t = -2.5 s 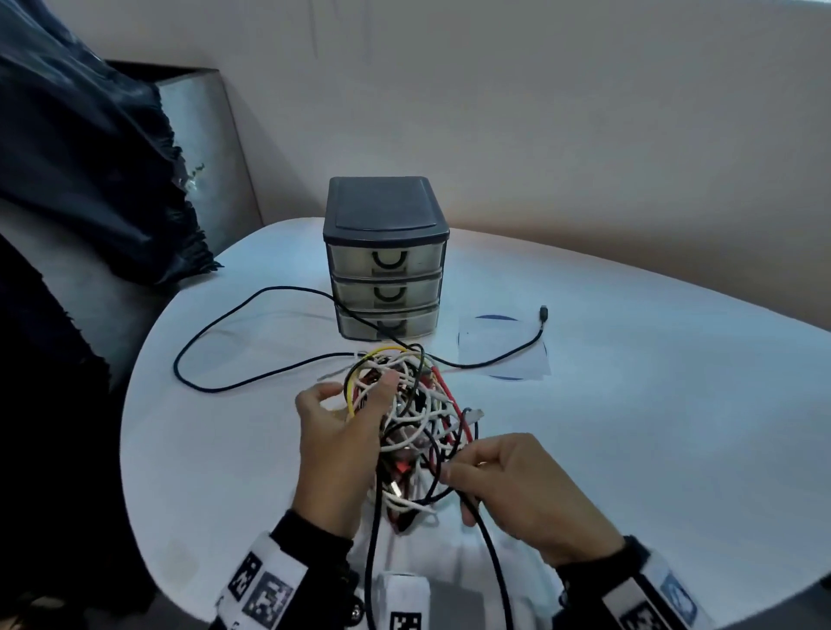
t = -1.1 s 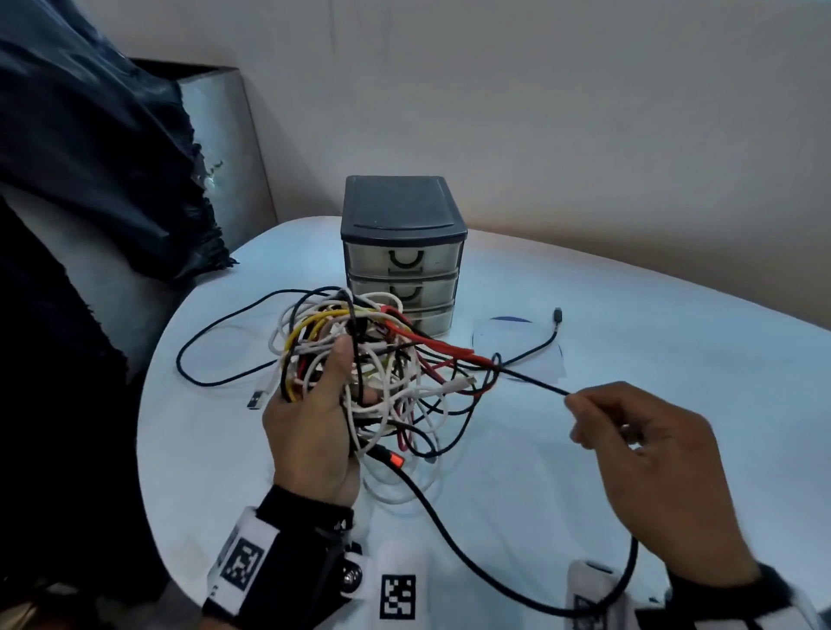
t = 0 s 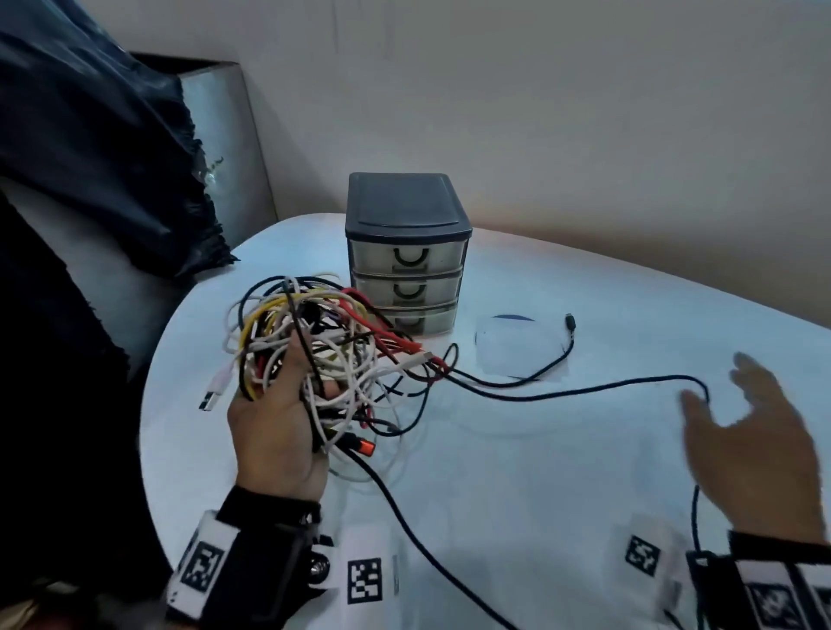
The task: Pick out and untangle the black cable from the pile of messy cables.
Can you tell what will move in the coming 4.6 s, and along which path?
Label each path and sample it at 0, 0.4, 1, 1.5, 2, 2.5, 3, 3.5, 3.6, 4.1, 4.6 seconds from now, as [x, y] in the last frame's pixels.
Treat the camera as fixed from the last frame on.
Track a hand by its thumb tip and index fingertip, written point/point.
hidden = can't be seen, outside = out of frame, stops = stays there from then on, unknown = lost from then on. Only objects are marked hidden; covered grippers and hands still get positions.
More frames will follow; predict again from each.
tangled bundle of cables: [325, 357] [342, 364] [353, 372] [367, 373] [304, 365] [348, 367] [320, 361] [242, 352] [259, 350] [290, 350] [352, 378]
long black cable: [675, 378] [550, 397] [550, 395] [542, 453] [669, 374] [507, 404] [467, 416] [599, 388] [657, 281] [644, 298] [543, 379]
red cable: [390, 338] [410, 342] [424, 344] [432, 356] [372, 339] [421, 360] [394, 328] [315, 312] [334, 316] [366, 316] [411, 358]
left hand: [303, 333]/[316, 335] [321, 339]/[329, 338] [333, 343]/[347, 344] [348, 349]/[357, 344] [279, 326]/[303, 328] [331, 343]/[348, 339] [281, 332]/[323, 330] [188, 319]/[241, 324] [211, 320]/[250, 323] [255, 327]/[278, 326] [317, 347]/[316, 343]
right hand: [676, 389]/[702, 362] [540, 389]/[537, 422] [532, 390]/[537, 432] [513, 392]/[521, 351] [796, 385]/[757, 395] [498, 405]/[497, 437] [457, 445]/[457, 469] [597, 407]/[613, 396] [651, 301]/[648, 287] [525, 26]/[575, 70] [541, 390]/[533, 373]

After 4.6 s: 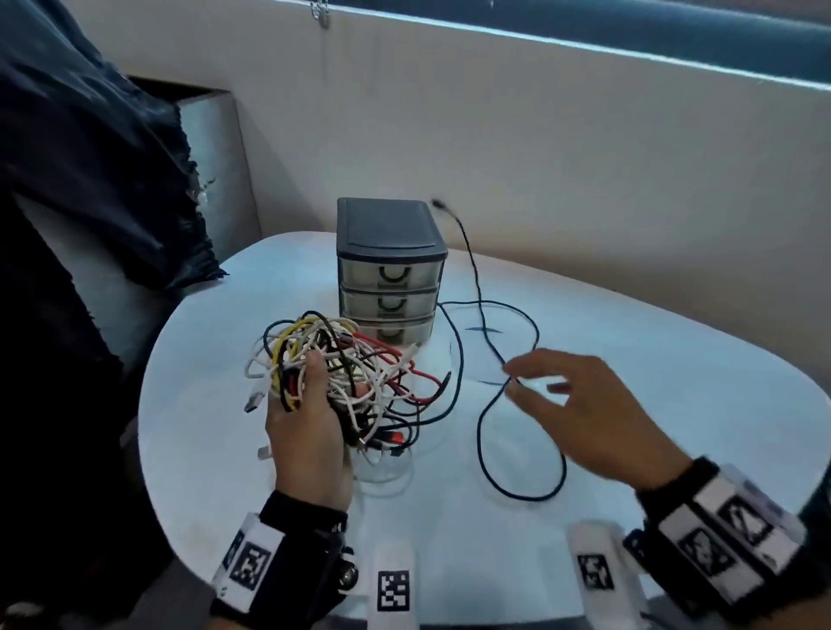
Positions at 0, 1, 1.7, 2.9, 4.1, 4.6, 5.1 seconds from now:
tangled bundle of cables: [344, 379] [363, 379] [327, 376] [346, 378] [372, 379] [327, 371] [233, 356]
long black cable: [506, 377] [504, 375] [482, 377] [485, 383] [492, 367] [486, 370] [501, 377]
red cable: [396, 361] [414, 360] [378, 350] [388, 344] [427, 376] [387, 363] [308, 339]
left hand: [315, 351]/[312, 349] [337, 351]/[351, 356] [277, 339]/[321, 338] [335, 346]/[354, 340] [345, 366]/[359, 354] [303, 359]/[309, 342] [199, 351]/[231, 328]
right hand: [505, 386]/[499, 372] [484, 396]/[482, 406] [466, 438]/[468, 451] [504, 399]/[495, 402] [440, 433]/[435, 434] [462, 449]/[461, 454] [600, 373]/[606, 389]

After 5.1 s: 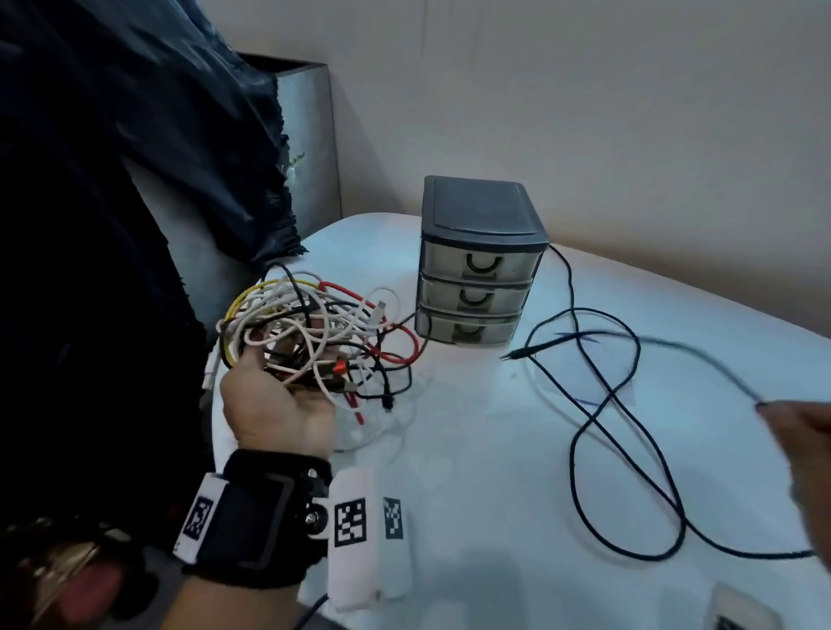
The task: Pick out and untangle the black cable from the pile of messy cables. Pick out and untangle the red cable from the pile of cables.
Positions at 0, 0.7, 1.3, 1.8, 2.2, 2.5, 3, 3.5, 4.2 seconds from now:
tangled bundle of cables: [305, 338] [412, 379] [428, 387] [446, 396] hidden hidden hidden [447, 394] [507, 400]
long black cable: [608, 400] [596, 362] outside outside hidden hidden hidden [707, 420] [707, 420]
red cable: [383, 327] [474, 367] [490, 381] [515, 392] hidden hidden hidden [514, 381] [579, 375]
left hand: [272, 329]/[306, 308] [379, 350]/[423, 338] [396, 358]/[440, 351] [416, 360]/[453, 350] unknown
right hand: [759, 417]/[761, 437] [528, 414]/[541, 377] outside outside unknown

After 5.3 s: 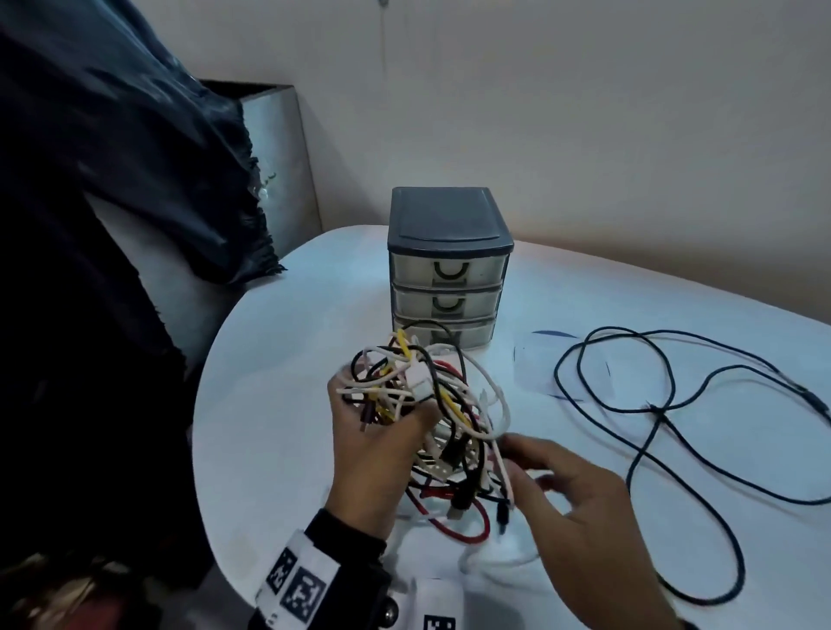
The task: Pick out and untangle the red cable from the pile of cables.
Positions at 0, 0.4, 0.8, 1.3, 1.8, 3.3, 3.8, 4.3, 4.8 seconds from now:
tangled bundle of cables: [428, 416] [422, 416] [440, 412] [451, 426] [475, 441] [484, 435] [483, 433] [481, 463] [463, 437]
red cable: [454, 530] [450, 544] [465, 574] [478, 381] [525, 432] [556, 424] [564, 448] [461, 366] [475, 290]
left hand: [438, 413]/[387, 362] [436, 404]/[377, 365] [466, 425]/[405, 352] [450, 423]/[402, 336] [471, 437]/[428, 325] [461, 422]/[439, 390] [453, 425]/[475, 389] [449, 446]/[478, 376] [454, 429]/[449, 354]
right hand: [497, 460]/[489, 442] [507, 464]/[504, 448] [496, 474]/[499, 479] [574, 419]/[563, 418] [515, 460]/[515, 449] [560, 433]/[558, 466] [527, 436]/[516, 431] [461, 379]/[449, 355] [500, 312]/[504, 337]

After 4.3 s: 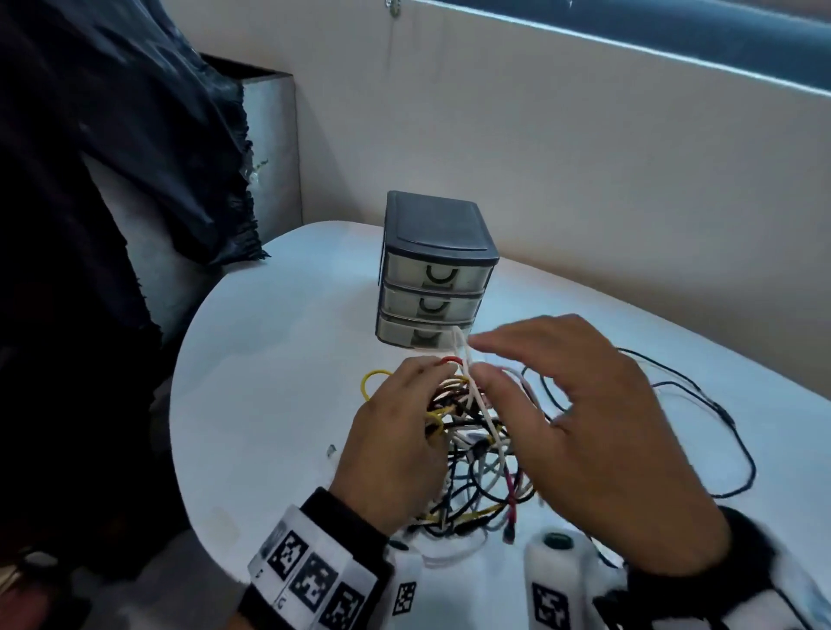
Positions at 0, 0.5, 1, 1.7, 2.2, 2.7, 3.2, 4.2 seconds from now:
tangled bundle of cables: [467, 448] [458, 422] [442, 349] [340, 356] [375, 367] [389, 377] [366, 390] [397, 396]
red cable: [454, 361] [477, 294] [518, 211] [438, 379] [405, 323] [407, 329] [466, 315] [612, 333]
left hand: [437, 433]/[470, 370] [449, 415]/[451, 349] [353, 338]/[441, 381] [399, 363]/[314, 318] [435, 387]/[377, 337] [431, 402]/[411, 354] [378, 407]/[372, 380] [405, 410]/[383, 372]
right hand: [476, 367]/[463, 347] [496, 316]/[499, 337] [534, 257]/[517, 282] [522, 378]/[503, 402] [421, 375]/[426, 410] [424, 342]/[457, 362] [473, 344]/[518, 360] [744, 280]/[740, 293]

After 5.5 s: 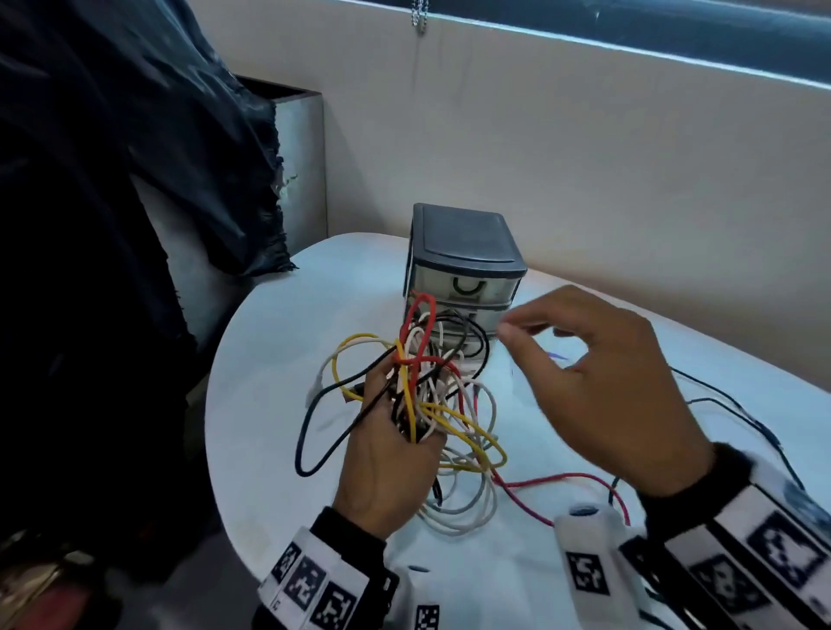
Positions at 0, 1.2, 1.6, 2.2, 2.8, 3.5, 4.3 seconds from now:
tangled bundle of cables: [428, 403] [452, 409] [443, 409] [432, 412] [425, 416] [403, 415] [437, 420]
red cable: [500, 481] [493, 356] [538, 316] [566, 315] [581, 344] [608, 259] [536, 315]
left hand: [446, 420]/[418, 350] [449, 443]/[453, 368] [448, 405]/[455, 372] [423, 413]/[441, 376] [411, 415]/[428, 373] [400, 411]/[414, 378] [434, 429]/[448, 385]
right hand: [500, 325]/[499, 334] [496, 333]/[528, 365] [570, 236]/[574, 293] [676, 212]/[604, 256] [556, 360]/[543, 343] [635, 247]/[629, 270] [474, 380]/[475, 375]

